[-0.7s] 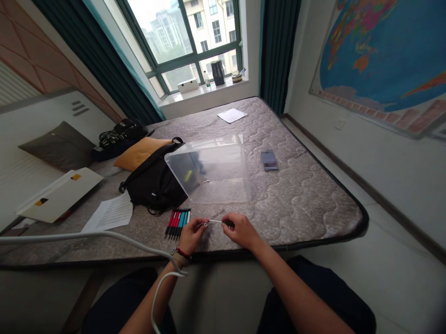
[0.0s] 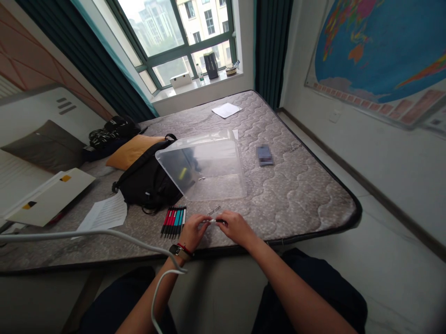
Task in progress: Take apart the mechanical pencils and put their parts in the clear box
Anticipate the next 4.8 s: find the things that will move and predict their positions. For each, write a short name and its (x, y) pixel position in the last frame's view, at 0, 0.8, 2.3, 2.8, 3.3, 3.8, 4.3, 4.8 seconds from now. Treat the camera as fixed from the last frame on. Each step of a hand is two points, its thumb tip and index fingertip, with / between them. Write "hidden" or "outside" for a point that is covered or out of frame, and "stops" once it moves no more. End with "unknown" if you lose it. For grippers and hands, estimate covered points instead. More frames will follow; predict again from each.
white mechanical pencil: (212, 221) (216, 221) hidden hidden outside outside outside outside

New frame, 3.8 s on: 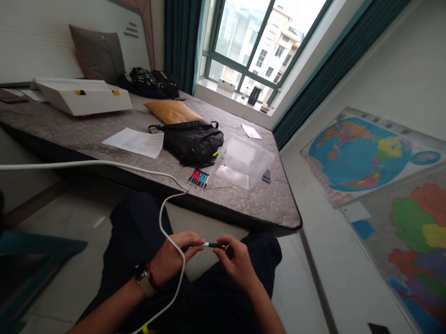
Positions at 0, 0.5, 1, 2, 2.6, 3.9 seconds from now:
white mechanical pencil: (208, 245) (211, 226) (212, 223) (213, 183) (209, 179) (209, 175)
left hand: (203, 247)/(206, 244) (205, 230)/(203, 224) (207, 223)/(206, 221) (217, 172)/(219, 177) (213, 171)/(216, 175) (213, 173)/(215, 177)
right hand: (216, 250)/(217, 240) (227, 227)/(225, 227) (228, 224)/(225, 230) (233, 179)/(231, 182) (223, 164)/(223, 164) (218, 172)/(215, 173)

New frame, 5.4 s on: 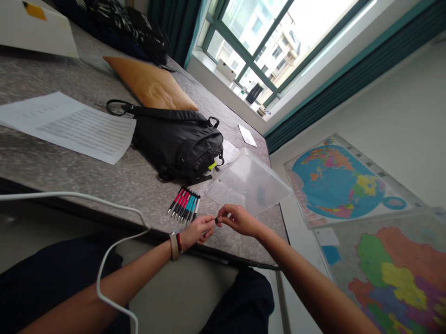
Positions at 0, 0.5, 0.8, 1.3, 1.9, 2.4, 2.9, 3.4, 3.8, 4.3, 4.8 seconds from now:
white mechanical pencil: (213, 221) (219, 226) (223, 230) (230, 235) (232, 238) (233, 240) (227, 228) (220, 225) (209, 196) (210, 198) (212, 200)
left hand: (218, 222)/(219, 227) (224, 232)/(227, 236) (229, 244)/(231, 248) (234, 241)/(234, 244) (238, 240)/(240, 239) (236, 242)/(238, 241) (231, 231)/(235, 224) (227, 213)/(221, 209) (208, 187)/(202, 189) (208, 189)/(202, 191) (209, 190)/(203, 191)
right hand: (220, 219)/(220, 220) (223, 225)/(228, 236) (230, 238)/(231, 247) (235, 237)/(236, 242) (236, 234)/(238, 240) (239, 238)/(239, 246) (229, 195)/(228, 196) (219, 181)/(218, 181) (224, 200)/(222, 199) (229, 214)/(228, 213) (225, 212)/(224, 210)

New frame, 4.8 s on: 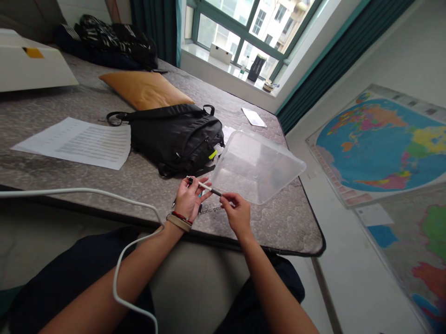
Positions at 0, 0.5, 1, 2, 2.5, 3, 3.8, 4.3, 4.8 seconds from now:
white mechanical pencil: (206, 187) (209, 188) (211, 190) (215, 198) (221, 206) (220, 205) (220, 209) (212, 200) (205, 193)
left hand: (200, 178)/(195, 180) (204, 180)/(199, 181) (206, 182)/(202, 182) (211, 187)/(206, 187) (220, 195)/(222, 194) (219, 194)/(220, 193) (222, 201)/(225, 204) (220, 215)/(226, 213) (208, 200)/(212, 201)
right hand: (223, 198)/(223, 196) (228, 196)/(223, 202) (228, 198)/(222, 206) (228, 208)/(224, 216) (231, 219)/(229, 232) (230, 220)/(227, 229) (218, 222)/(217, 224) unknown

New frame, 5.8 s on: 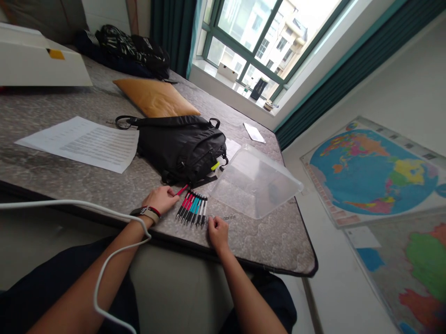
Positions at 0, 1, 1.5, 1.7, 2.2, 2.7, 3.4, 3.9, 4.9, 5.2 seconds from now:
red mechanical pencil: (179, 192) (215, 271) outside outside outside (235, 254) (231, 227) (227, 231) stops
left hand: (179, 198)/(174, 199) (209, 279)/(204, 275) unknown
right hand: (211, 218)/(212, 229) (242, 251)/(231, 266) (259, 332)/outside outside outside (242, 244)/(236, 255) (234, 222)/(233, 231) (233, 228)/(230, 230) (233, 227)/(233, 236) (234, 227)/(232, 234)

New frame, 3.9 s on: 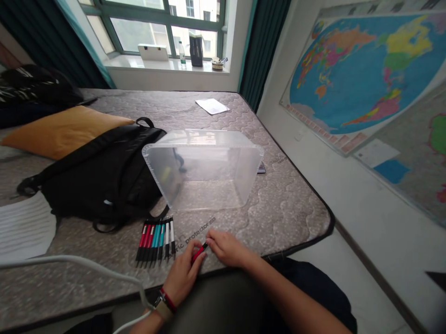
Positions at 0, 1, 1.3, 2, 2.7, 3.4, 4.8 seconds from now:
small metal pencil tip: hidden hidden hidden hidden (210, 235) (213, 201) (216, 182)
left hand: (204, 252)/(204, 249) (205, 253)/(204, 249) (204, 252)/(204, 254) stops
right hand: (208, 241)/(208, 244) (207, 240)/(213, 249) (208, 240)/(211, 248) (209, 241)/(211, 247) (215, 237)/(211, 236) (216, 203)/(214, 202) (204, 240)/(211, 247)

